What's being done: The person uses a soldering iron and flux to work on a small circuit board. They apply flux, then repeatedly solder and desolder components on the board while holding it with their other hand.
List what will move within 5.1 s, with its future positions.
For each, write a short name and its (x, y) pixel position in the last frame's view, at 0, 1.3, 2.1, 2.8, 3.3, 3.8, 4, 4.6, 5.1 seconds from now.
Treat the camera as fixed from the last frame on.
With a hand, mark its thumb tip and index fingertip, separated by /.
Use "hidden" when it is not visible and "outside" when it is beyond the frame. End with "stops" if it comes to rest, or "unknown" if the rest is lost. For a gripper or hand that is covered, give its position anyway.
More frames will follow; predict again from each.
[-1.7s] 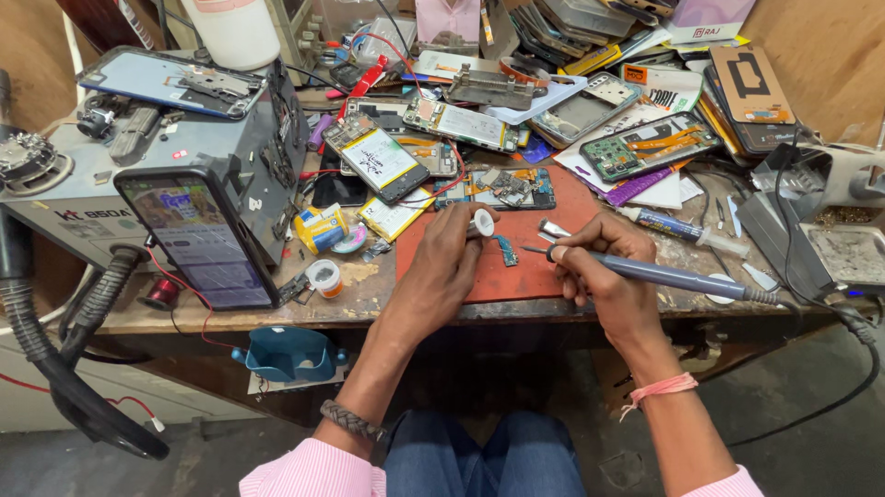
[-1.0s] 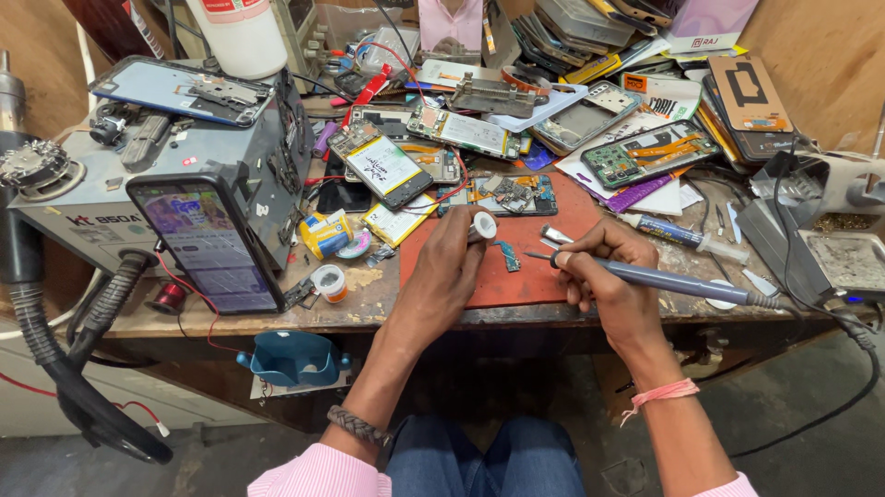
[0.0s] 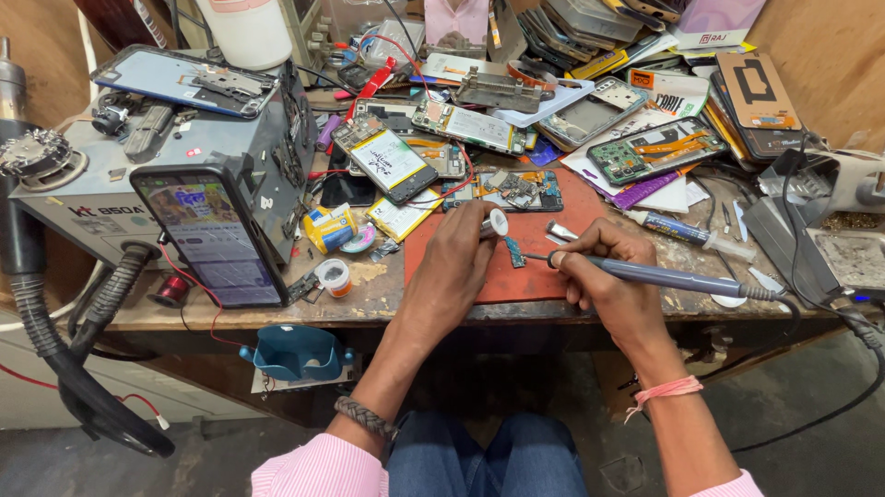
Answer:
right hand: (562, 254)/(563, 260) (559, 254)/(561, 261) (561, 252)/(564, 259) (561, 252)/(563, 259) (562, 253)/(565, 257) (567, 248)/(572, 249) stops

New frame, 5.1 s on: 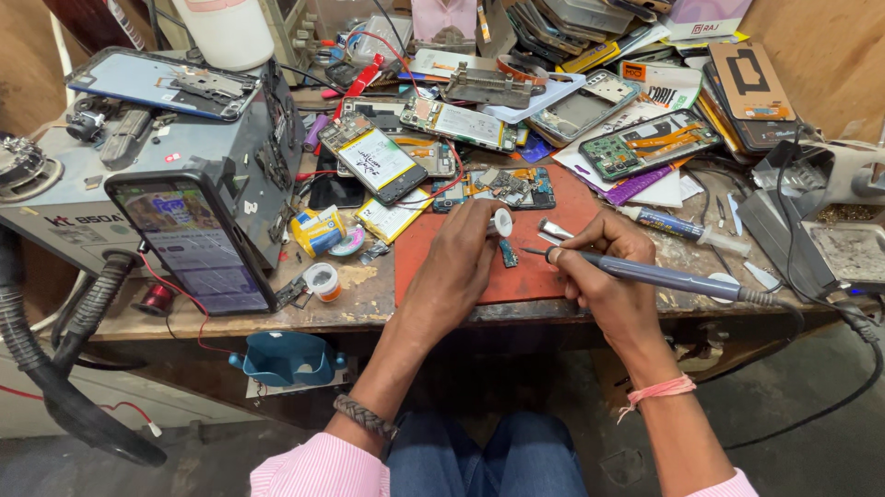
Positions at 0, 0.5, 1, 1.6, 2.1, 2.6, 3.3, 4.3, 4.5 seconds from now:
right hand: (557, 250)/(568, 252) (554, 250)/(566, 253) (566, 251)/(574, 261) (566, 247)/(573, 260) (562, 248)/(577, 263) (575, 232)/(588, 221) (562, 266)/(575, 265) (552, 268)/(564, 266) (551, 267)/(563, 264)

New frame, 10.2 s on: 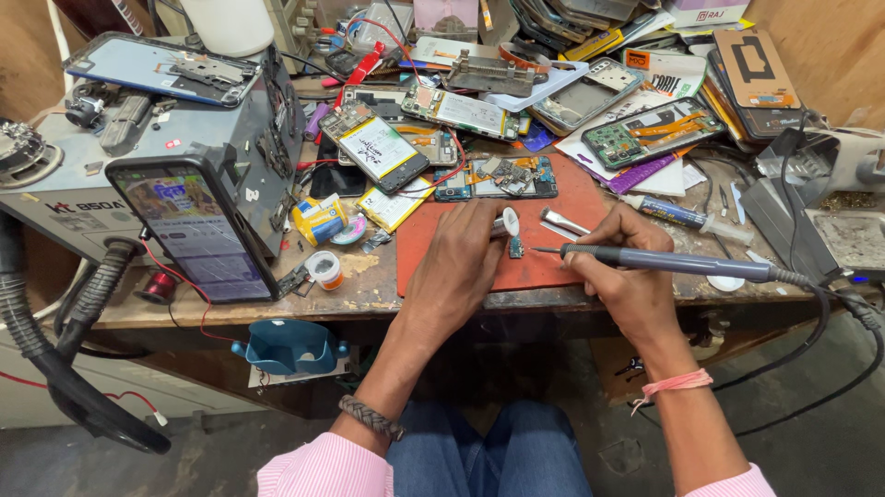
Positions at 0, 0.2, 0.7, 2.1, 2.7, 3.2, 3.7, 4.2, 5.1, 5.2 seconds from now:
blue-grey soldering iron: (664, 261) (668, 260) (675, 266) outside outside outside outside (873, 235) (884, 241) outside
right hand: (572, 252)/(585, 252) (576, 249)/(590, 249) (577, 245)/(592, 245) (856, 243)/(879, 230) (857, 238)/(879, 225) (852, 242)/(879, 230) (859, 237)/(871, 228) outside outside outside/(880, 251)

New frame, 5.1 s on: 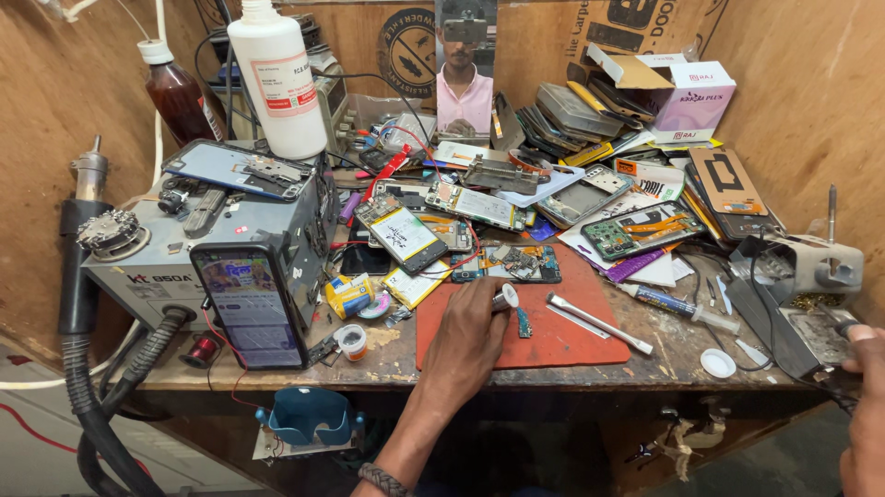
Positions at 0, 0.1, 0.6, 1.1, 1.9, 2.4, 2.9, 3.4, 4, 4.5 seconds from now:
blue-grey soldering iron: (849, 331) (861, 348) (795, 438) (805, 409) (858, 323) (865, 342) (872, 327) (835, 306) (881, 326) outside
right hand: (861, 343)/(854, 341) (856, 357)/(849, 340) (750, 377)/(766, 355) (760, 356)/(787, 336) (834, 324)/(845, 318) (831, 322)/(839, 319) (834, 314)/(829, 323) (831, 306)/(814, 323) (835, 308)/(836, 316) (831, 311)/(829, 314)

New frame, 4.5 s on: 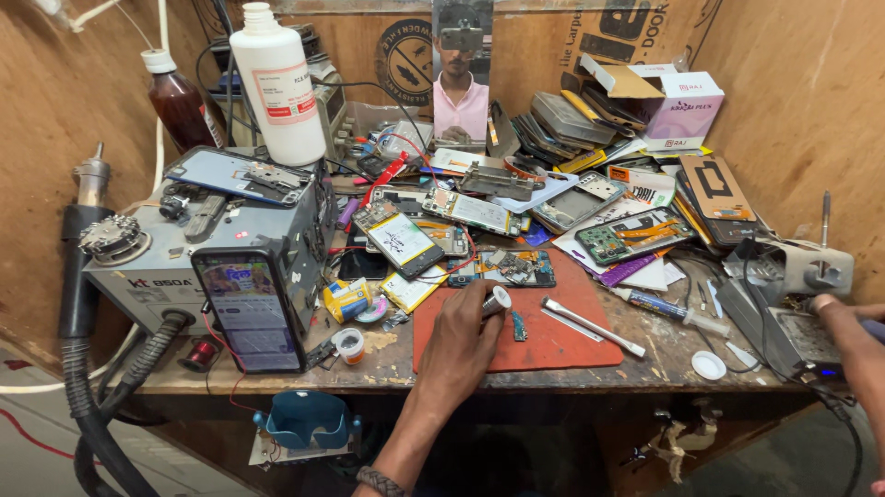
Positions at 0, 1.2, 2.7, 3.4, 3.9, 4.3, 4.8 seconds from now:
blue-grey soldering iron: (871, 329) (847, 409) (606, 347) (596, 355) (597, 352) (590, 352) (576, 361)
white solder wire spool: (498, 300) (497, 298) (487, 295) (493, 299) (490, 299) (489, 297) (463, 283)
left hand: (500, 312)/(495, 289) (501, 309)/(495, 289) (504, 300)/(494, 288) (507, 308)/(494, 296) (507, 304)/(493, 298) (502, 302)/(490, 298) (481, 281)/(469, 281)
right hand: (817, 312)/(816, 315) (790, 327)/(786, 306) (552, 305)/(551, 274) (547, 315)/(534, 293) (540, 313)/(529, 287) (537, 316)/(526, 292) (519, 340)/(517, 297)

